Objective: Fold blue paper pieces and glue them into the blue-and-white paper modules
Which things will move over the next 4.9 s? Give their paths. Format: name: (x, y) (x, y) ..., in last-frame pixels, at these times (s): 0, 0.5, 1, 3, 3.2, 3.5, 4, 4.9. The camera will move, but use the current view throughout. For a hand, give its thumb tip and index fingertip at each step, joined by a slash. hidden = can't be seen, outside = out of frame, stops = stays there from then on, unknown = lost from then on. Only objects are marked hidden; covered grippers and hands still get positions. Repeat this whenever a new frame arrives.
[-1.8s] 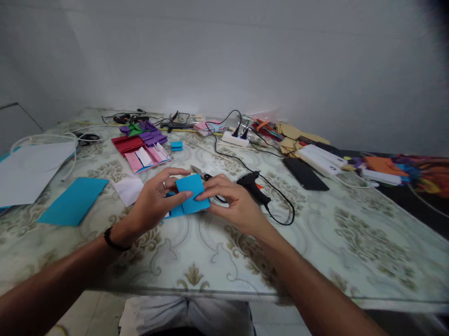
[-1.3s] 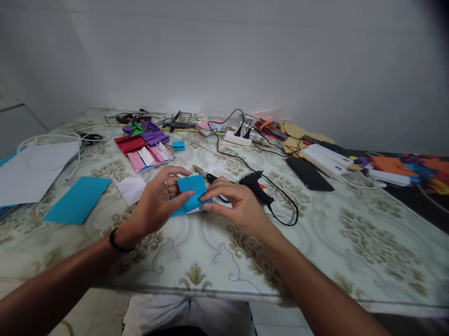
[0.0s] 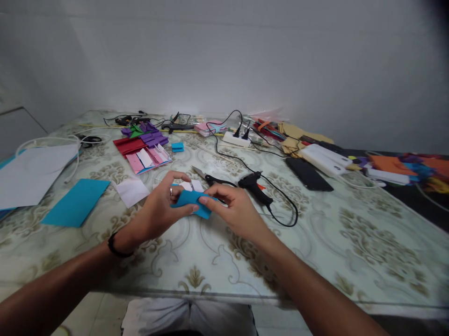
small blue paper piece: (192, 203) (197, 200) (197, 202) (196, 207) (198, 210) (197, 209) (193, 198) (194, 198)
left hand: (198, 207)/(190, 187) (197, 204)/(194, 210) (198, 206)/(192, 214) (196, 206)/(181, 213) (195, 208)/(177, 216) (195, 204)/(176, 217) (195, 197)/(186, 207) (195, 200)/(189, 208)

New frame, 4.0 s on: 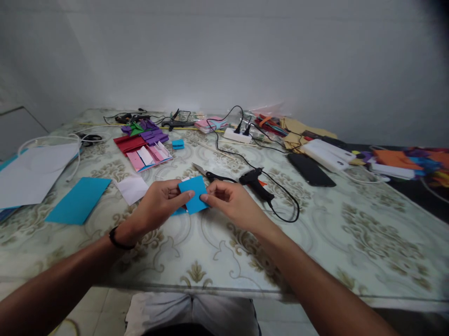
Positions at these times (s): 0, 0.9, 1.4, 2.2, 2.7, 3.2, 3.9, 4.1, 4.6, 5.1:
small blue paper piece: (194, 194) (195, 194) (195, 192) (195, 194) (196, 198) (196, 197) (196, 197) (197, 197) (197, 193) (201, 202)
left hand: (195, 193)/(187, 203) (195, 196)/(190, 204) (196, 194)/(191, 202) (198, 195)/(196, 201) (197, 199)/(192, 210) (198, 196)/(192, 204) (197, 198)/(191, 205) (194, 202)/(199, 191) (195, 196)/(191, 176) (199, 202)/(196, 208)
right hand: (198, 196)/(206, 201) (199, 196)/(205, 201) (198, 196)/(205, 200) (198, 194)/(201, 195) (198, 196)/(200, 198) (199, 196)/(209, 201) (199, 196)/(205, 202) (203, 198)/(203, 197) (210, 191)/(203, 185) (205, 196)/(208, 199)

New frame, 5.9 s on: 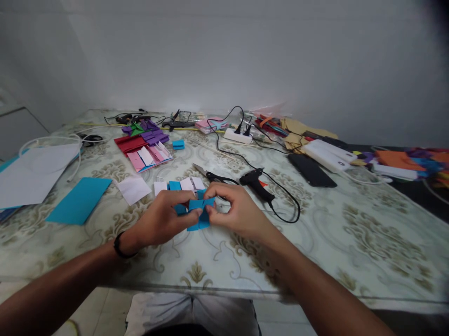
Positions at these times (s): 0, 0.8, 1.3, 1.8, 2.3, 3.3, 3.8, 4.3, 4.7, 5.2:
left hand: (198, 210)/(197, 217) (197, 207)/(197, 211) (197, 208)/(201, 212) (200, 209)/(199, 215) (203, 211)/(182, 226) (200, 206)/(183, 220) (194, 210)/(184, 221) (201, 207)/(196, 213) (198, 206)/(203, 207) (199, 210)/(200, 217)

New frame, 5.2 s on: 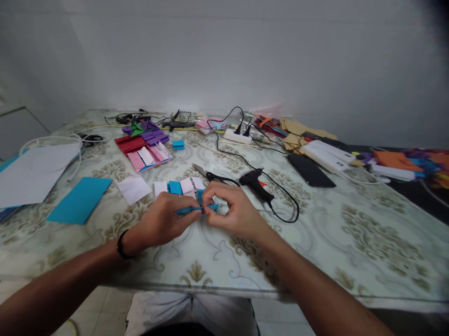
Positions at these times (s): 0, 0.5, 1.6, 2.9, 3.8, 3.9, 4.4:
small blue paper piece: (200, 208) (200, 210) (199, 205) (195, 210) (198, 204) (197, 202) (196, 194)
left hand: (199, 211)/(200, 217) (198, 211)/(190, 223) (200, 209)/(191, 220) (199, 210)/(193, 222) (202, 208)/(204, 211) (201, 204)/(202, 203) (191, 184)/(194, 191)
right hand: (208, 210)/(207, 212) (206, 210)/(205, 211) (207, 208)/(209, 209) (207, 210)/(209, 213) (212, 204)/(214, 207) (212, 202)/(213, 202) (207, 198)/(199, 197)

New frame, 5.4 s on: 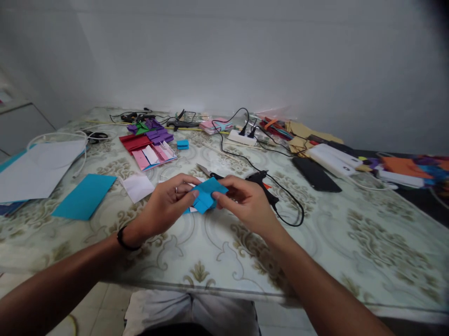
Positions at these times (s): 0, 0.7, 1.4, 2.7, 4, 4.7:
left hand: (201, 193)/(202, 186) (197, 196)/(212, 195) (200, 194)/(201, 179) (191, 192)/(195, 188) (203, 202)/(215, 198) (203, 198)/(206, 187)

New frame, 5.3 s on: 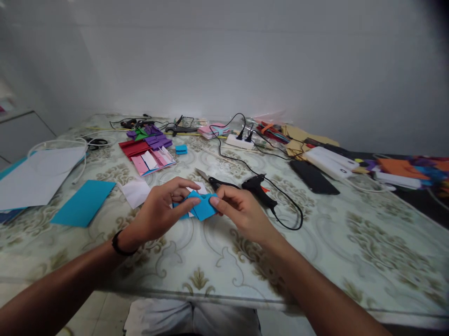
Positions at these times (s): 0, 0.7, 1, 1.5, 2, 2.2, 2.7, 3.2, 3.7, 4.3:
small blue paper piece: (203, 204) (205, 210) (205, 209) (199, 211) (196, 210) (196, 201) (200, 200) (196, 200) (200, 204) (200, 209)
left hand: (199, 201)/(199, 190) (201, 204)/(194, 215) (201, 203)/(197, 215) (200, 208)/(195, 216) (196, 203)/(191, 213) (195, 195)/(191, 203) (199, 198)/(200, 189) (199, 199)/(202, 194) (196, 204)/(201, 206) (198, 211)/(199, 217)
right hand: (209, 199)/(219, 212) (202, 207)/(206, 217) (204, 206)/(209, 216) (202, 209)/(204, 213) (206, 206)/(210, 211) (212, 198)/(217, 202) (209, 199)/(211, 195) (211, 201)/(207, 200) (205, 206)/(208, 205) (206, 213)/(207, 218)

